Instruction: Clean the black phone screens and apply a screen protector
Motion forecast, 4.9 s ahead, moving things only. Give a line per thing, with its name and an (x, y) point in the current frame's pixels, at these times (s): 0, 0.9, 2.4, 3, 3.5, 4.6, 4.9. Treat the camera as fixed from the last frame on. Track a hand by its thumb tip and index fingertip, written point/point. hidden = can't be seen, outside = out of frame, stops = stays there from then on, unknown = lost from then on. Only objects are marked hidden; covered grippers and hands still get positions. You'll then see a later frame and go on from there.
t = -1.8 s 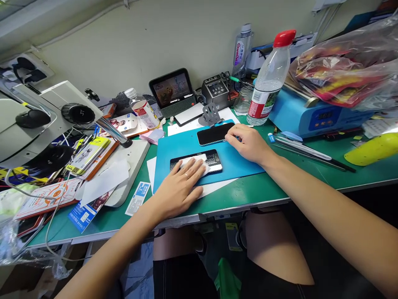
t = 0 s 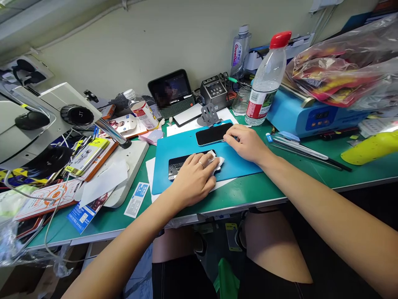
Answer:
white cleaning wipe: (217, 161) (218, 158) (224, 159) stops
left hand: (214, 176)/(220, 161) (224, 171)/(219, 156) (202, 171)/(201, 150) stops
right hand: (225, 135)/(225, 142) (225, 135)/(226, 142) (215, 152)/(219, 155) (222, 153)/(217, 154) stops

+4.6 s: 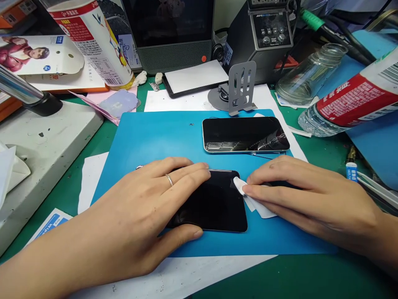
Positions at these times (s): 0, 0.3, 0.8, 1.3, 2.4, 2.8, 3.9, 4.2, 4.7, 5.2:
black smartphone with intact screen: (194, 199) (194, 200) (195, 199) (195, 200) (194, 199) (193, 199) (166, 219) (162, 216) (152, 224) (114, 256)
white cleaning wipe: (256, 201) (256, 201) (257, 209) (256, 203) (253, 200) (254, 200) (238, 196) (236, 182) (226, 178) (232, 174)
left hand: (198, 225)/(212, 174) (199, 224)/(216, 174) (198, 224)/(212, 174) (198, 223)/(212, 174) (197, 222)/(213, 173) (197, 223)/(214, 174) (134, 237)/(144, 163) (129, 235)/(141, 167) (129, 238)/(136, 172) (125, 234)/(126, 174)
right hand: (258, 191)/(240, 192) (259, 191)/(240, 193) (254, 203)/(248, 206) (261, 193)/(243, 193) (265, 191)/(242, 192) (266, 188)/(241, 191) (249, 240)/(228, 197) (244, 229)/(228, 184) (211, 222)/(213, 174) (154, 198)/(159, 165)

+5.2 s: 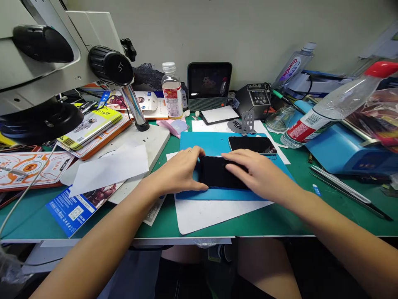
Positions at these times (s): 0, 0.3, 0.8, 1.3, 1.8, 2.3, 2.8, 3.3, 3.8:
black smartphone with intact screen: (228, 173) (234, 172) (238, 171) (239, 172) (240, 173) (239, 174) (228, 173) (220, 175) (220, 175)
white cleaning wipe: (254, 159) (256, 157) (271, 163) (276, 167) (271, 175) (267, 179) (232, 183) (204, 189) (198, 169)
left hand: (208, 186)/(205, 160) (207, 184)/(206, 160) (208, 184)/(206, 160) (209, 185)/(205, 160) (210, 187)/(205, 164) (212, 189)/(203, 168) (209, 195)/(204, 162) (191, 154)/(197, 156) (184, 145)/(192, 143)
right hand: (227, 165)/(219, 157) (258, 161)/(251, 160) (278, 160)/(269, 157) (284, 159)/(276, 156) (279, 170)/(270, 168) (278, 186)/(266, 180) (241, 231)/(228, 189) (215, 242)/(202, 189) (197, 217)/(193, 172)

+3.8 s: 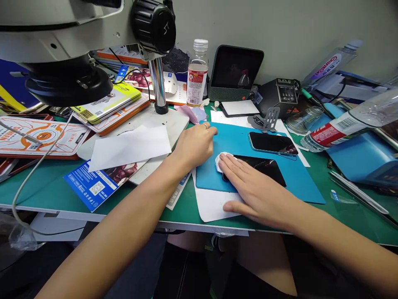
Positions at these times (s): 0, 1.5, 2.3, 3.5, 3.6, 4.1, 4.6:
white cleaning wipe: (223, 161) (281, 178) (253, 160) (273, 159) (249, 155) (283, 174) (242, 169)
left hand: (209, 134)/(215, 134) (235, 183)/(232, 159) (235, 157)/(230, 154) (224, 141)/(224, 149) (223, 142)/(224, 148) (226, 143)/(226, 147) (228, 143)/(228, 138)
right hand: (220, 209)/(216, 164) (273, 211)/(278, 175) (228, 194)/(237, 160) (237, 182)/(248, 156) (216, 184)/(232, 155) (265, 208)/(271, 174) (215, 210)/(225, 168)

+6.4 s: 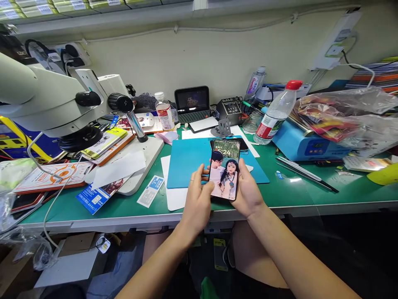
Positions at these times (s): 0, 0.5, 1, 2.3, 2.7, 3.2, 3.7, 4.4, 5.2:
black smartphone with intact screen: (224, 169) (220, 173) (219, 173) (219, 178) (219, 180) (221, 180) (220, 180) (219, 192) (208, 184)
white cleaning wipe: (248, 168) (248, 168) (248, 168) (248, 168) (248, 168) (248, 168) (248, 168) (248, 168) (234, 172)
left hand: (212, 180)/(207, 163) (207, 167)/(216, 167) (207, 168)/(215, 167) (203, 173)/(213, 173) (202, 176)/(211, 174) (203, 176)/(209, 172) unknown
right hand: (239, 155)/(210, 157) (231, 160)/(210, 159) (230, 163)/(209, 161) (229, 168)/(218, 172) (232, 166)/(216, 167) (233, 166)/(216, 165) (233, 166)/(214, 168) (232, 180)/(225, 188) (231, 169)/(228, 161)

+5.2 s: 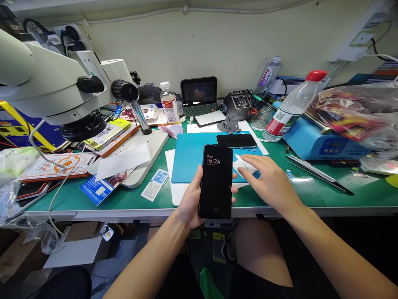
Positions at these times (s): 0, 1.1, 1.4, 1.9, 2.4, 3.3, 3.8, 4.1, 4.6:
black smartphone with intact screen: (216, 181) (222, 184) (221, 184) (222, 189) (221, 202) (223, 217) stops
white cleaning wipe: (244, 169) (247, 172) (245, 169) (247, 174) (262, 209) (270, 224) stops
left hand: (201, 163)/(236, 175) (206, 166)/(241, 179) (204, 168)/(240, 180) (204, 169)/(242, 180) (200, 177)/(248, 199) (198, 185)/(255, 216) (198, 187)/(254, 218) stops
right hand: (241, 166)/(238, 158) (244, 157)/(241, 161) (243, 155)/(242, 159) (244, 156)/(240, 156) (243, 189)/(233, 182) (244, 203)/(250, 217) (246, 206)/(257, 221) (246, 203)/(257, 224) (245, 205)/(260, 226)

